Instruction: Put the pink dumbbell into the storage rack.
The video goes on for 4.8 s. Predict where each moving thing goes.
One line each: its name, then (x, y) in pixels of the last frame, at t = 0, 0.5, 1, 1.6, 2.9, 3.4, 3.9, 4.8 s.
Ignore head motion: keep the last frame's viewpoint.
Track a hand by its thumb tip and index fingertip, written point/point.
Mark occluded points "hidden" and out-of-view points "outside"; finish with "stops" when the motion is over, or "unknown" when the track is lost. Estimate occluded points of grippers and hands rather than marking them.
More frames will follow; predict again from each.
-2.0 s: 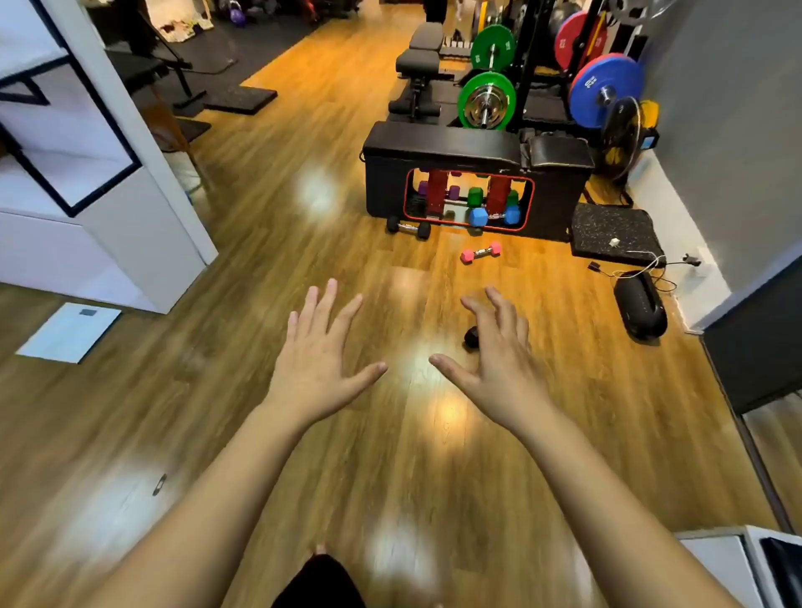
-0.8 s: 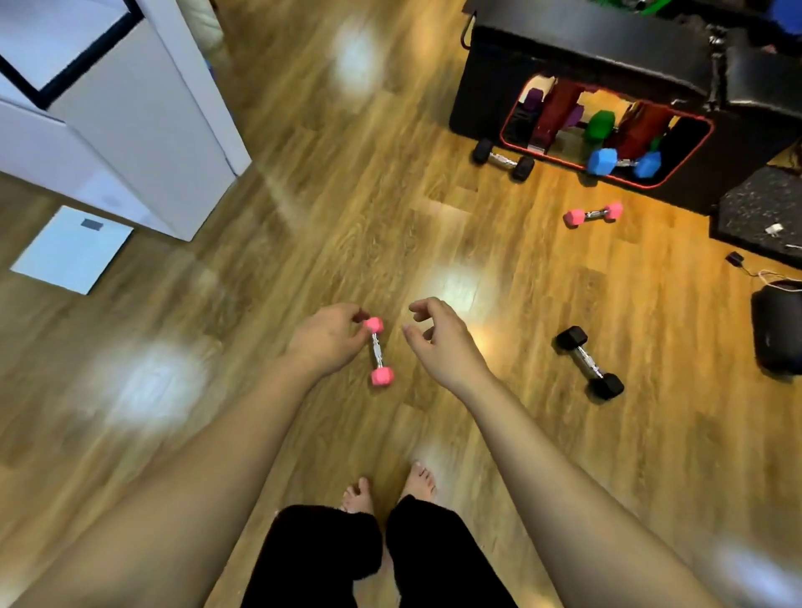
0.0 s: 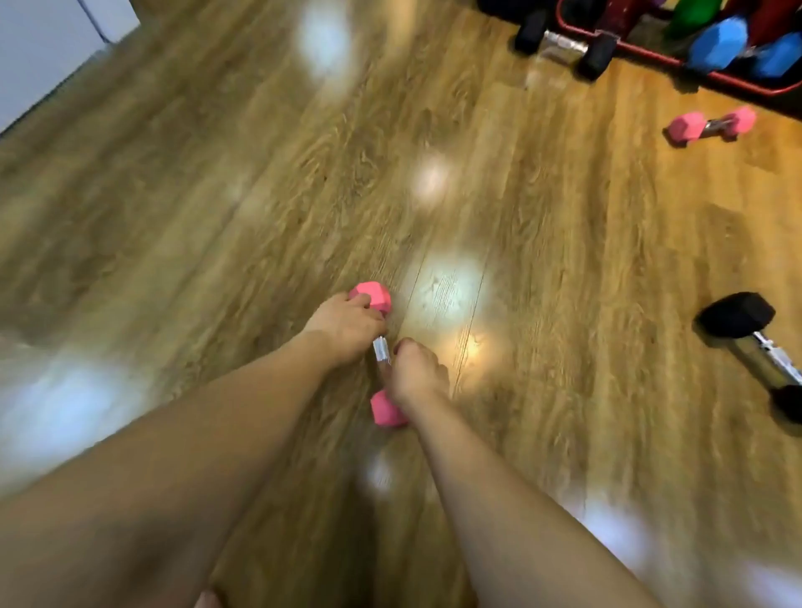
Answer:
pink dumbbell: (381, 352) (383, 355) (446, 325) outside outside outside outside outside
left hand: (366, 331)/(379, 330) (378, 329)/(379, 329) (417, 313)/(412, 306) unknown
right hand: (383, 363)/(390, 360) (381, 369)/(393, 364) (480, 333)/(475, 330) outside outside outside outside/(795, 1) (789, 4)/outside

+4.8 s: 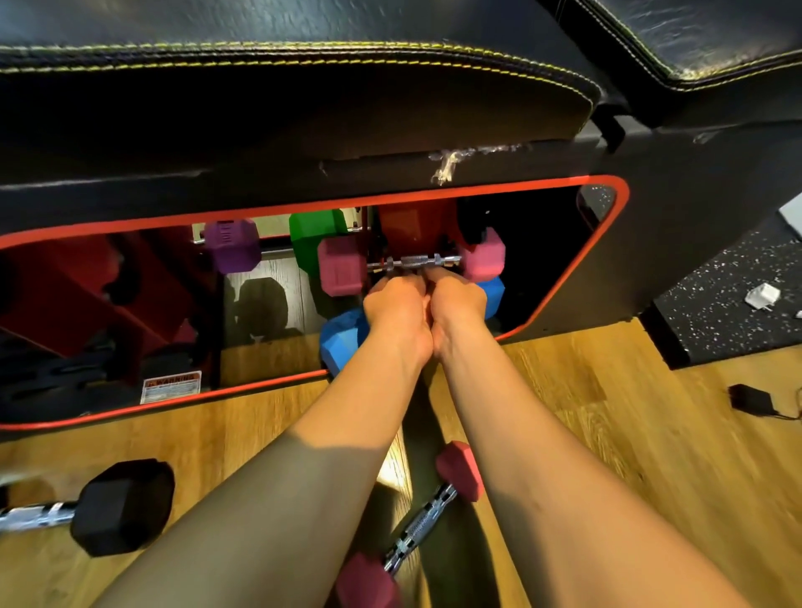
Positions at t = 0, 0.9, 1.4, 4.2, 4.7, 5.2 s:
pink dumbbell: (414, 262) (372, 338) stops
pink dumbbell: (420, 527) (420, 527) (415, 535) hidden hidden (430, 225)
left hand: (422, 290)/(419, 275) (412, 359)/(414, 348) (404, 496)/(395, 496) unknown
right hand: (422, 278)/(425, 273) (410, 360)/(411, 373) (437, 457)/(444, 474) unknown

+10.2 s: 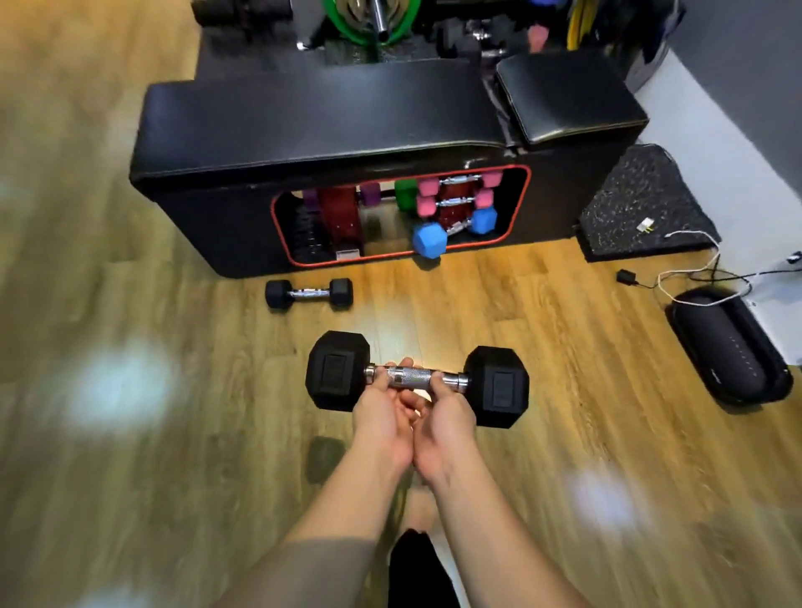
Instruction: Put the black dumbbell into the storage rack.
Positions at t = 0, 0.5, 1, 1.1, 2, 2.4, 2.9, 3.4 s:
black dumbbell: (416, 379) (350, 264) (344, 245) (346, 252) (345, 243) (348, 243) (347, 240) (345, 231)
left hand: (383, 373)/(409, 369) (324, 263)/(348, 259) (327, 248)/(343, 247) (330, 255)/(344, 254) (336, 243)/(341, 244) (342, 249)/(346, 246) (340, 246)/(343, 244) (341, 241)/(341, 236)
right hand: (431, 375)/(419, 378) (353, 259)/(347, 264) (347, 241)/(342, 244) (348, 247)/(344, 250) (349, 240)/(343, 243) (348, 245)/(344, 245) (347, 243)/(344, 241) (346, 236)/(345, 236)

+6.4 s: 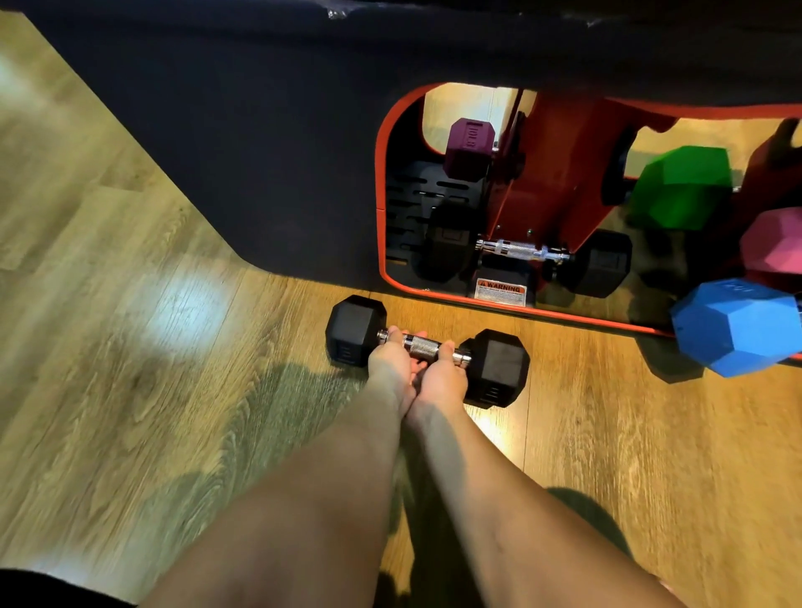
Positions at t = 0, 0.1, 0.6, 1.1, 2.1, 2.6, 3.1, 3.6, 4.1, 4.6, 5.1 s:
black dumbbell: (424, 349) (433, 341) (488, 307) (555, 213) (588, 162) (588, 152) (579, 157) (577, 159) (575, 158) (571, 158) (566, 159)
left hand: (394, 331)/(416, 342) (403, 321)/(430, 333) (457, 285)/(477, 290) (507, 193)/(536, 196) (562, 172)/(588, 166) (553, 180)/(581, 168) (512, 210)/(531, 196) (514, 166)/(523, 203) (514, 165)/(515, 201) (559, 149)/(429, 111) (523, 174)/(435, 123)
right hand: (446, 340)/(439, 348) (457, 334)/(449, 341) (511, 302)/(502, 301) (573, 212)/(558, 211) (590, 168)/(574, 161) (587, 173)/(572, 159) (560, 238)/(560, 224) (625, 183)/(605, 203) (646, 174)/(604, 207) (645, 144)/(775, 156) (606, 180)/(745, 171)

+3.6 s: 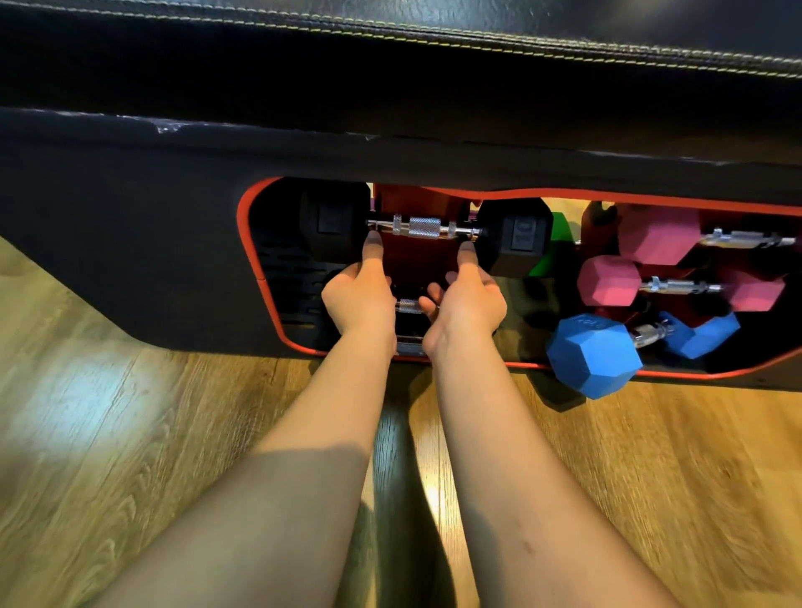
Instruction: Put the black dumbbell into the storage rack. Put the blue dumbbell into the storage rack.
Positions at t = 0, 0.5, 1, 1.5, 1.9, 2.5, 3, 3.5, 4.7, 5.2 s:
blue dumbbell: (647, 335) (647, 335) (647, 335) (647, 335) (647, 335) (647, 335) (647, 335) (630, 341) (618, 337) (623, 337)
left hand: (372, 236)/(381, 267) (372, 236)/(378, 265) (403, 222)/(295, 195) (384, 243)/(302, 204) (385, 244)/(288, 201) (486, 332)/(447, 316) (589, 347)/(541, 312) (627, 361)/(570, 314) (613, 342)/(566, 326) (608, 341)/(575, 323)
right hand: (465, 246)/(457, 261) (476, 238)/(457, 265) (471, 215)/(566, 220) (454, 243)/(553, 232) (457, 244)/(563, 215) (580, 307)/(608, 317) (694, 335)/(702, 350) (675, 338)/(689, 345) (608, 347)/(594, 356) (621, 342)/(590, 357)

